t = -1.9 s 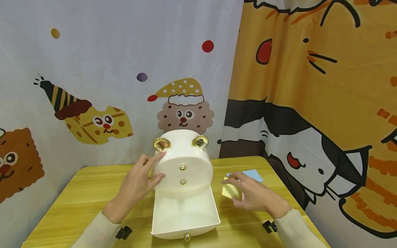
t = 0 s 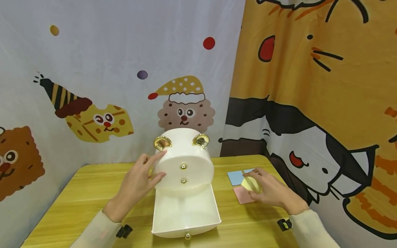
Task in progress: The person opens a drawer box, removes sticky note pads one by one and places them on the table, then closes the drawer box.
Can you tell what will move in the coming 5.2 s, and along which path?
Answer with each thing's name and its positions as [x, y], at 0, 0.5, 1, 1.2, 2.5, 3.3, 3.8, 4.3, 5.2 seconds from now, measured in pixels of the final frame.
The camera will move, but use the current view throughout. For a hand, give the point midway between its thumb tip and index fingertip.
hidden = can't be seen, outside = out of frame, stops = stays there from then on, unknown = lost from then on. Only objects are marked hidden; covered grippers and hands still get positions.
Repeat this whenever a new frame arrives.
yellow sticky note pad: [250, 184] [255, 183] [256, 183] [258, 183] [261, 186] [260, 188] stops
right hand: [248, 185] [252, 184] [255, 184] [256, 184] [260, 188] stops

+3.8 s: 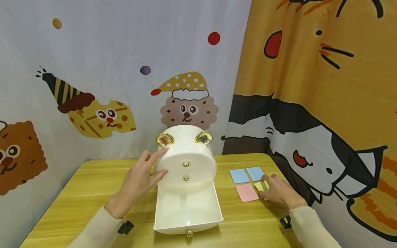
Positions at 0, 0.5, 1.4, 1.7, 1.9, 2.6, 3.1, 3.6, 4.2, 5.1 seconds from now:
right hand: [262, 188] [261, 189] [261, 189] [261, 188] [262, 188] [260, 184] [255, 180] [251, 179] [244, 181] [236, 185]

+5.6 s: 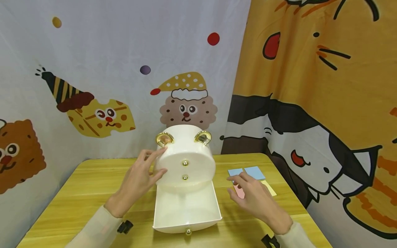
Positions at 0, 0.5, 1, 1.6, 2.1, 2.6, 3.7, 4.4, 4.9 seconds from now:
right hand: [229, 187] [223, 191] [215, 195] [205, 204] [198, 213] [194, 219] [189, 236] [188, 241] [187, 241]

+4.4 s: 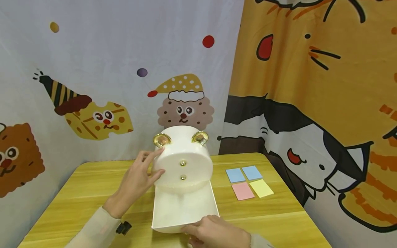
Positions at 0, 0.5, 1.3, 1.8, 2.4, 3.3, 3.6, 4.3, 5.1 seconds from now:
white drawer with gold knob: [185, 211] [185, 211] [185, 210] [185, 208] [184, 204] [185, 202] [184, 200] [184, 196] [182, 192]
right hand: [186, 241] [186, 240] [187, 237] [188, 233] [188, 225] [187, 218] [186, 215] [184, 210] [183, 202]

